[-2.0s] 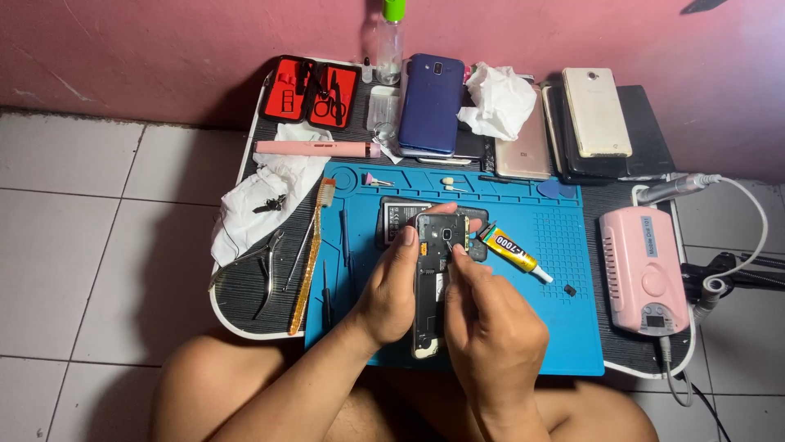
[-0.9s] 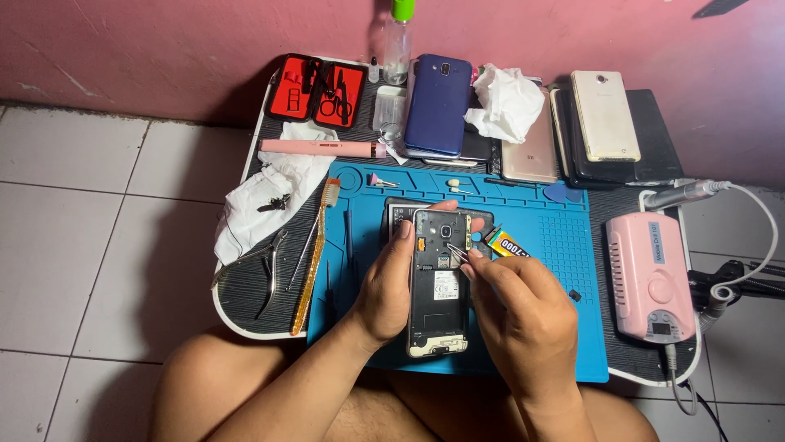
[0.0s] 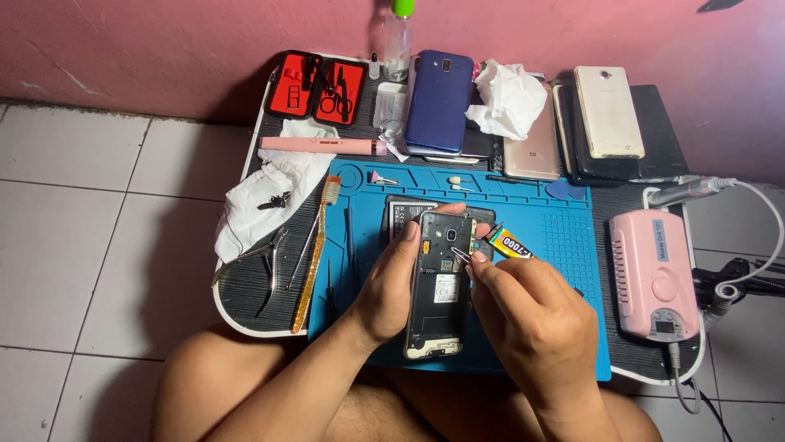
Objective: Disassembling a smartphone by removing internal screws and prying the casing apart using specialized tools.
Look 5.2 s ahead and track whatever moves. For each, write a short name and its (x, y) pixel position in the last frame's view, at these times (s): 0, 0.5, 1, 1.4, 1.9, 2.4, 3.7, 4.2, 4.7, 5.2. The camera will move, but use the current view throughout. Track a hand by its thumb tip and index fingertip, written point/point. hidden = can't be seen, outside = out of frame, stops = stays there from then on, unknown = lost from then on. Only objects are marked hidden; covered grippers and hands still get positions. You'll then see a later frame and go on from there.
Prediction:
opened smartphone without back cover: (440, 285) (440, 285) (439, 284) (439, 284) (435, 278) (444, 283) (464, 299) (463, 300) stops
pink tweezers: (467, 259) (467, 261) (466, 260) (464, 261) (515, 274) (529, 305) (548, 314) stops
light blue precision screwdriver: hidden hidden hidden hidden (490, 305) (490, 305) (569, 257) (558, 255) (561, 259) (573, 251)
left hand: (412, 226)/(463, 211) (411, 225)/(464, 213) (410, 224)/(462, 211) (409, 226)/(460, 210) (397, 219)/(449, 201) (410, 228)/(455, 205) (452, 251)/(476, 222) (452, 253)/(477, 225) (454, 256)/(478, 226) (447, 256)/(475, 229)
right hand: (479, 271)/(479, 264) (474, 270)/(478, 273) (477, 269)/(482, 268) (466, 275)/(468, 269) (514, 277)/(518, 270) (514, 309)/(525, 301) (582, 266)/(643, 237) (568, 263)/(620, 236) (571, 276)/(633, 241) (600, 265)/(650, 236)

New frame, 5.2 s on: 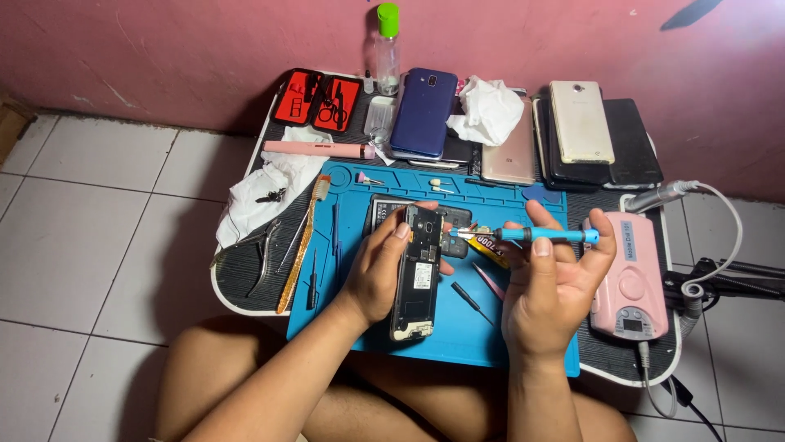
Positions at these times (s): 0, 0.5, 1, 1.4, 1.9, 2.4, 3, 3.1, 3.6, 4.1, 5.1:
opened smartphone without back cover: (417, 273) (404, 278) (425, 327) (402, 338) (399, 335) (380, 315) (378, 305) (377, 303) (417, 299) (422, 265) (425, 269)
light blue precision screwdriver: (530, 235) (538, 246) (507, 279) (481, 328) (470, 327) (445, 293) (442, 272) (441, 268) (501, 228) (507, 276) (492, 279)
left hand: (404, 228)/(437, 211) (407, 249)/(437, 209) (456, 317)/(519, 261) (426, 325)/(514, 301) (422, 324)/(505, 301) (391, 293)/(461, 255) (391, 279)/(453, 240) (387, 270)/(450, 232) (420, 253)/(465, 210) (401, 208)/(450, 189) (415, 215)/(459, 200)
right hand: (545, 242)/(591, 216) (564, 253)/(570, 262) (527, 278)/(486, 263) (549, 252)/(523, 240) (510, 235)/(498, 251) (546, 221)/(544, 229) (573, 217)/(564, 203) (578, 219)/(568, 207) (513, 243)/(503, 227) (512, 280)/(515, 275) (493, 288)/(501, 278)

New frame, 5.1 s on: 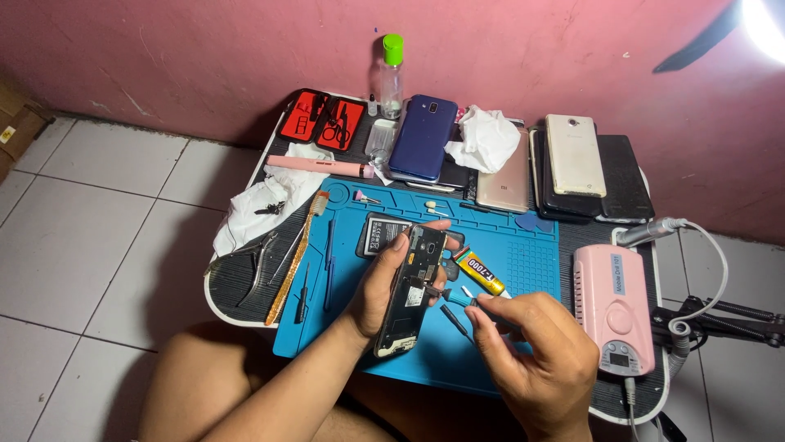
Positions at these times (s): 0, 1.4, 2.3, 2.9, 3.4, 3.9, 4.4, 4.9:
light blue precision screwdriver: (473, 304) (466, 311) (488, 318) (487, 318) (486, 319) (483, 322) (487, 328) (487, 328)
right hand: (472, 313)/(480, 304) (475, 320)/(475, 310) (473, 318)/(497, 271) (464, 326)/(483, 285) (471, 323)/(481, 289) (469, 317)/(479, 314) (476, 314)/(478, 322) (486, 313)/(484, 325)

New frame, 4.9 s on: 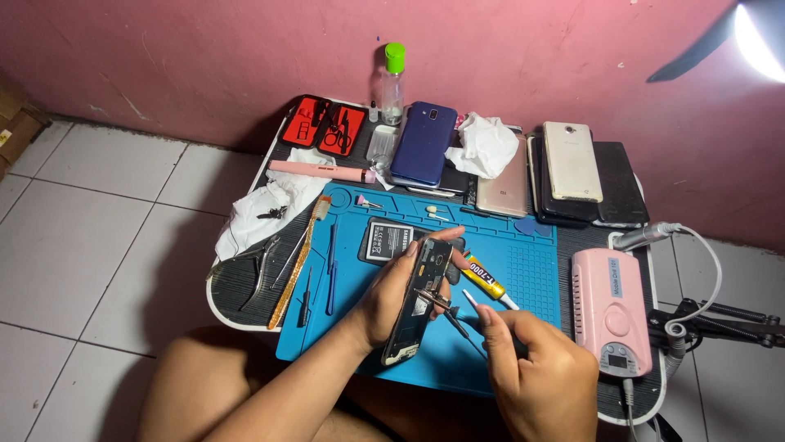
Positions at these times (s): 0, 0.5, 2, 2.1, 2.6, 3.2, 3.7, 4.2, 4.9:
opened smartphone without back cover: (417, 301) (417, 301) (404, 294) (408, 294) (418, 275) stops
pink tweezers: hidden hidden (481, 312) (500, 312) (434, 315) (439, 316) (442, 317) (437, 316) (442, 322)
light blue precision screwdriver: (491, 330) (492, 333) (459, 320) (459, 320) hidden hidden hidden hidden hidden
left hand: (416, 243)/(461, 227) (417, 244)/(461, 227) (372, 238)/(418, 224) (372, 236)/(416, 223) (384, 248)/(420, 220) (390, 258)/(420, 224) (390, 258)/(416, 226) stops
right hand: (490, 316)/(488, 327) (477, 321)/(479, 310) (483, 319)/(491, 319) (494, 308)/(502, 302) (432, 325)/(431, 318) (435, 327)/(437, 323) (435, 323)/(440, 321) stops

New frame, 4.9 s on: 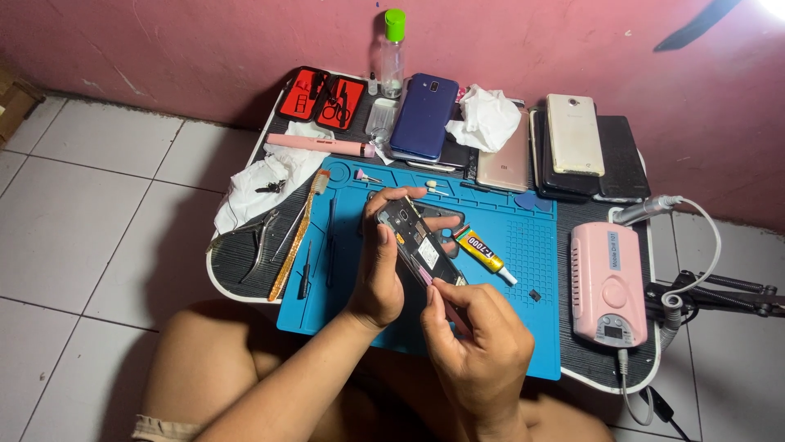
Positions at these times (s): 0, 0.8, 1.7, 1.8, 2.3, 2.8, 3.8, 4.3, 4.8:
left hand: (383, 229)/(410, 197) (381, 235)/(398, 198) (390, 239)/(405, 203) (392, 239)/(406, 205) (382, 235)/(397, 203) (381, 238)/(404, 201) (379, 238)/(399, 207) (384, 242)/(406, 209) (397, 241)/(414, 213)

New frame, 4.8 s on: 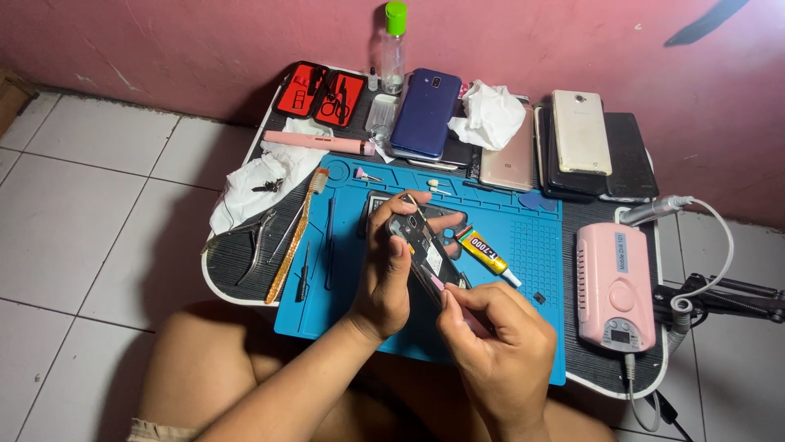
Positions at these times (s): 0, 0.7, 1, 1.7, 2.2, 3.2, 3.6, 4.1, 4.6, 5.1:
opened smartphone without back cover: (427, 257) (421, 254) (420, 255) (422, 268) (418, 248) (372, 222) (326, 196) (274, 236) (391, 277) (409, 246)
pink tweezers: (451, 300) (442, 295) (439, 294) (448, 303) (438, 292) (405, 279) (384, 276) (377, 262) (477, 284) (526, 279)
left hand: (397, 243)/(416, 213) (379, 235)/(404, 206) (382, 240)/(409, 207) (398, 252)/(428, 216) (387, 237)/(402, 203) (306, 210)/(329, 181) (252, 196)/(267, 159) (182, 237)/(207, 182) (320, 247)/(362, 206) (347, 216)/(379, 170)
right hand: (446, 298)/(447, 302) (439, 298)/(441, 300) (438, 301)/(439, 300) (446, 310)/(445, 315) (433, 292)/(434, 299) (381, 314)/(415, 314) (373, 306)/(398, 308) (390, 275)/(391, 264) (459, 322)/(479, 301) (494, 287)/(530, 312)

